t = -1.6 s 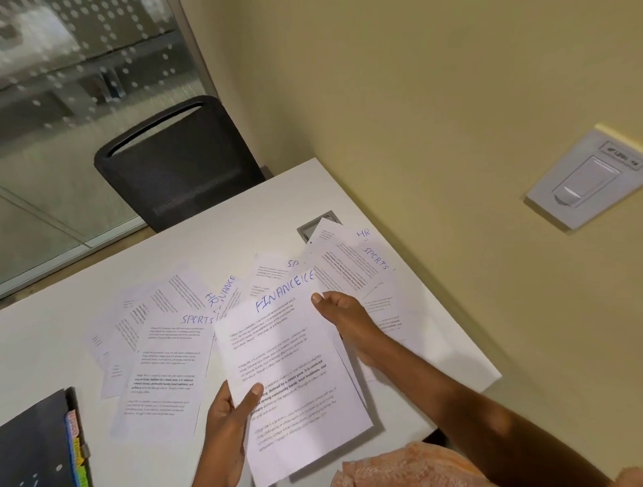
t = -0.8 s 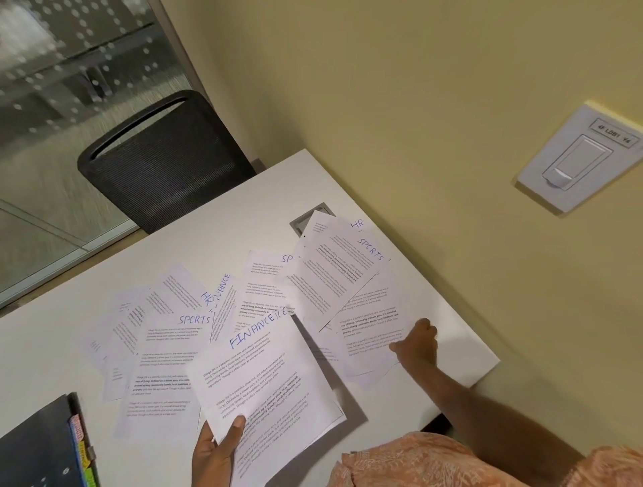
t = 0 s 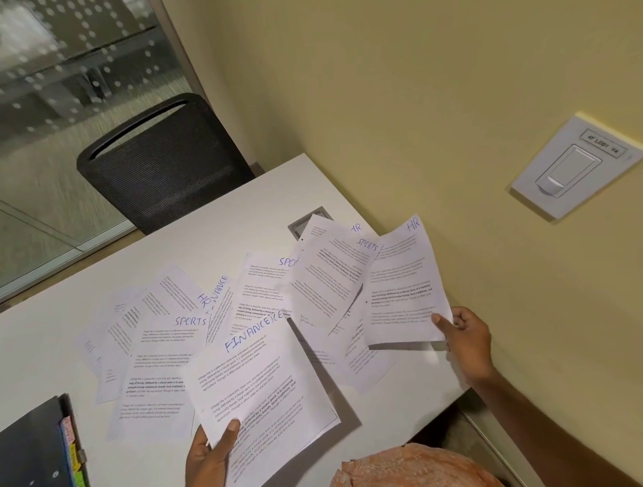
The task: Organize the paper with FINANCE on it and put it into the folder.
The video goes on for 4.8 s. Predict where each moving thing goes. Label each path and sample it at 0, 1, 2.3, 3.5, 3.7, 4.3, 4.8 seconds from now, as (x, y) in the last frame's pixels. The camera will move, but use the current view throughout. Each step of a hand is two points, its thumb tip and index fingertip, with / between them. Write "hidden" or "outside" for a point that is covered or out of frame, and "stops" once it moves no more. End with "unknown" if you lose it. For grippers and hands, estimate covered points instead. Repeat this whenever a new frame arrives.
stack of FINANCE papers: (261, 402) (248, 410) (259, 411) (236, 384) (254, 378) (264, 387) (250, 408)
sheet marked HR: (405, 286) (316, 329) stops
sheet marked FINANCE: (364, 351) (369, 323) (412, 276) (332, 305) (322, 311) (281, 347) hidden
sheet marked SPORTS: (330, 273) (247, 282) stops
left hand: (239, 422)/(230, 406) (230, 439)/(220, 423) (241, 436)/(232, 423) (228, 412)/(219, 391) (242, 401)/(233, 381) (246, 405)/(238, 387) (231, 431)/(222, 415)
right hand: (435, 318)/(440, 324) (358, 355)/(373, 347) (447, 292)/(457, 287) (373, 326)/(380, 315) (351, 340)/(356, 329) (315, 363)/(313, 354) (369, 318)/(399, 312)

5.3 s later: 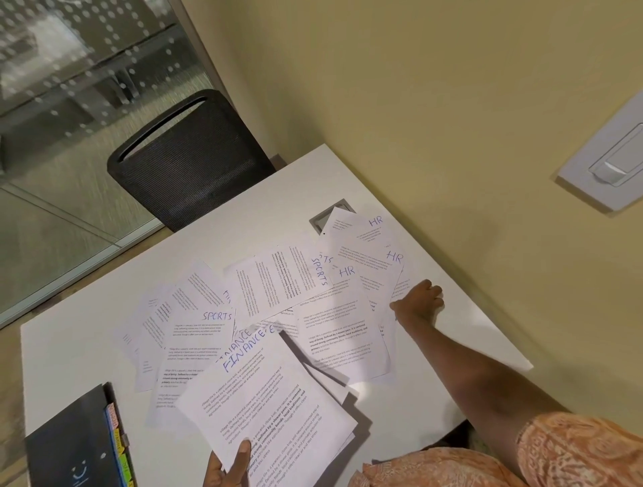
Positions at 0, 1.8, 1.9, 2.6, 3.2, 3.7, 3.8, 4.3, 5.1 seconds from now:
stack of FINANCE papers: (267, 417) hidden (263, 419) (265, 434) (241, 454) (222, 460) (218, 461) (196, 470) (198, 452)
sheet marked HR: (342, 326) (342, 326) (342, 326) (342, 326) (320, 340) (316, 333) stops
sheet marked SPORTS: (402, 286) (384, 266) (373, 263) stops
right hand: (394, 308)/(424, 294) (389, 313)/(404, 309) (390, 323)/(413, 323) (362, 361)/(392, 351) (379, 363)/(393, 360) (350, 363)/(389, 369) (352, 363)/(387, 366) (385, 365)/(389, 365) (426, 389)/(438, 385)

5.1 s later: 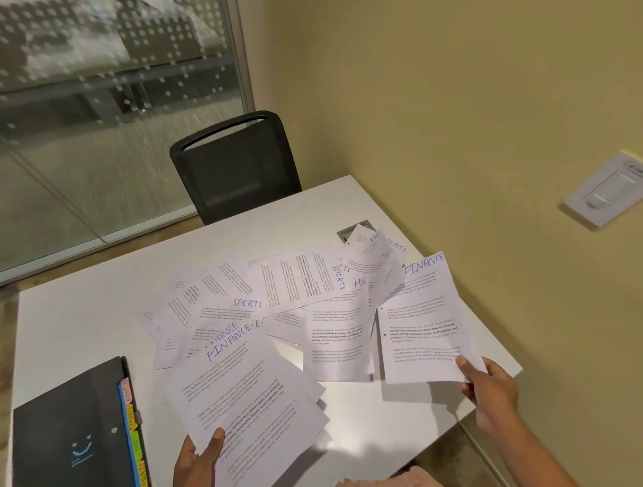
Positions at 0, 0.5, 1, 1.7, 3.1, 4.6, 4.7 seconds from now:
stack of FINANCE papers: (248, 412) (259, 410) (268, 410) (254, 426) (259, 422) (252, 423) (252, 422)
sheet marked HR: (339, 329) (339, 329) (339, 329) (340, 329) (422, 297) stops
sheet marked FINANCE: (425, 323) (355, 337) (271, 397) (254, 417) (261, 410) (253, 416) (252, 416)
sheet marked FINANCE: (286, 323) (286, 323) (286, 323) (286, 323) (305, 325) (303, 294) (304, 290)
sheet marked SPORTS: hidden hidden hidden hidden (357, 302) (302, 279) (303, 272)
left hand: (226, 434)/(220, 421) (237, 418)/(231, 402) (246, 411)/(233, 392) (220, 433)/(200, 421) (236, 433)/(217, 423) (232, 445)/(219, 428) (230, 445)/(216, 428)
right hand: (459, 361)/(467, 360) (400, 369)/(404, 364) (326, 400)/(331, 399) (342, 378)/(374, 364) (344, 365)/(326, 344) (347, 269)/(341, 267) (350, 259)/(346, 258)

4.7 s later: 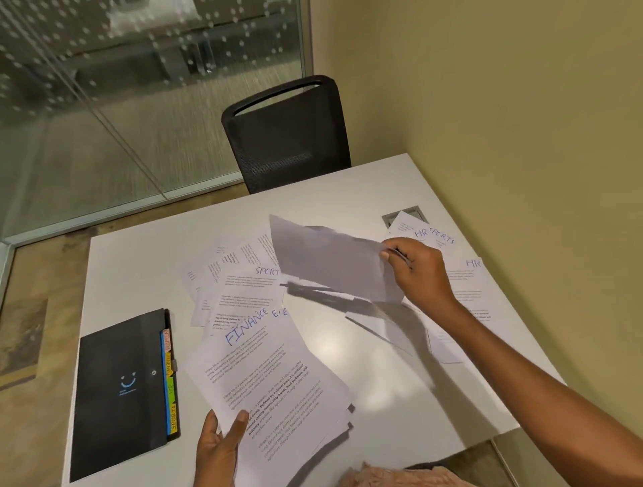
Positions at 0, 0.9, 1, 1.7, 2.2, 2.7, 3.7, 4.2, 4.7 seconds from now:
stack of FINANCE papers: (268, 397) (267, 400) (269, 400) (276, 397) (271, 402) (255, 417) (251, 412) (248, 389) (261, 381)
sheet marked FINANCE: (268, 393) (267, 397) (269, 397) (276, 394) (271, 398) (255, 417) (249, 412) (246, 390) (258, 377)
sheet marked FINANCE: (337, 276) (330, 280) (337, 296) (360, 312) (362, 309) (362, 304) (363, 302) (358, 310) (293, 352)
sheet marked SPORTS: (337, 258) (379, 285) (384, 294) (406, 309) stops
left hand: (245, 413)/(235, 395) (244, 420)/(236, 403) (247, 421)/(238, 404) (255, 416)/(243, 397) (249, 421)/(237, 401) (237, 450)/(225, 424) (229, 454)/(218, 423) (226, 425)/(216, 400) (257, 397)/(246, 372)
right hand: (389, 252)/(385, 251) (412, 312)/(399, 308) (409, 331)/(399, 326) (418, 377)/(433, 348) (360, 362)/(362, 347) (354, 348)/(351, 329) (361, 318)/(359, 317) (358, 288)/(343, 265) (275, 328)/(266, 299)

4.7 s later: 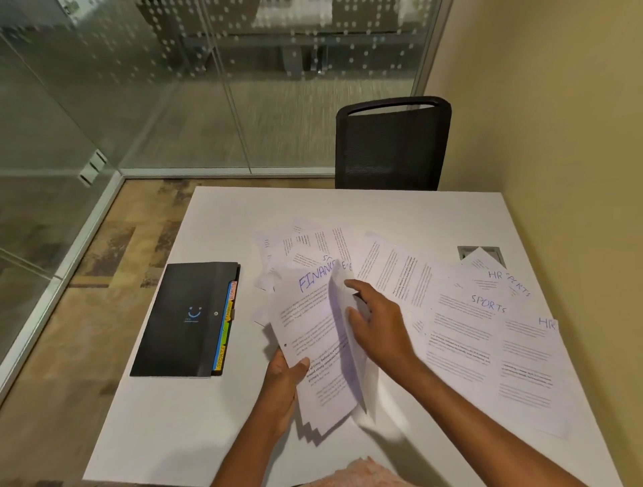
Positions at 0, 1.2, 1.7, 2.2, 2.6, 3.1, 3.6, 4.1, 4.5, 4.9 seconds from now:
stack of FINANCE papers: (316, 351) (321, 351) (323, 350) (325, 334) (330, 319) (338, 336) (343, 335) stops
sheet marked FINANCE: (354, 336) (333, 346) (328, 350) (323, 338) (328, 323) (338, 340) (343, 337) stops
left hand: (310, 363)/(305, 338) (320, 353)/(312, 328) (298, 357)/(295, 333) (294, 345)/(294, 331) (299, 330)/(292, 315) (309, 325)/(303, 312) (313, 327)/(308, 312) (314, 328)/(312, 314) stops
right hand: (350, 307)/(348, 280) (351, 316)/(369, 299) (368, 323)/(368, 316) (370, 327)/(368, 309) (373, 319)/(370, 303) (373, 322)/(370, 306) (376, 323)/(380, 305) (375, 338)/(375, 311) (376, 341)/(374, 317) (376, 342)/(372, 320)

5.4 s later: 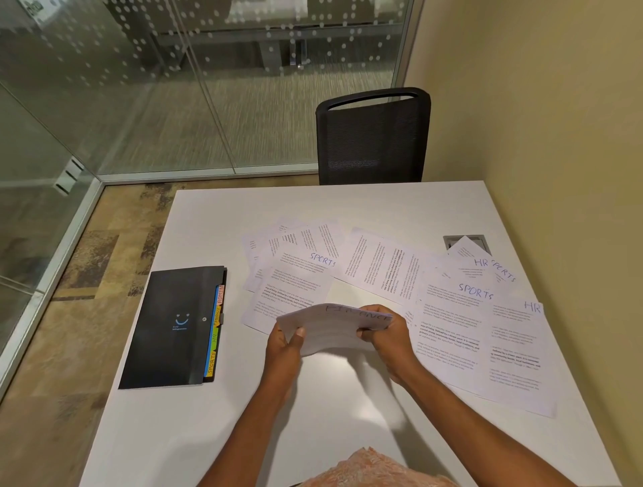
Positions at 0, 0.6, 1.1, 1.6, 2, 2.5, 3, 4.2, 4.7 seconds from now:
stack of FINANCE papers: (333, 328) (335, 337) (336, 338) (321, 333) (308, 342) (277, 345) (249, 354) (248, 357) (234, 351)
sheet marked FINANCE: (333, 329) (335, 337) (336, 338) (321, 333) (308, 342) (277, 345) (249, 354) (246, 357) (232, 352)
left hand: (302, 332)/(297, 315) (308, 342)/(305, 327) (308, 340)/(312, 329) (292, 329)/(293, 319) (275, 338)/(273, 326) (247, 343)/(246, 328) (239, 350)/(243, 336) (212, 338)/(178, 320) (197, 331)/(196, 328)
right hand: (364, 341)/(360, 322) (361, 350)/(360, 328) (363, 346)/(361, 324) (360, 331)/(354, 315) (341, 335)/(336, 318) (329, 325)/(306, 305) (265, 326)/(257, 331) (283, 322)/(276, 331) (281, 306)/(270, 317)

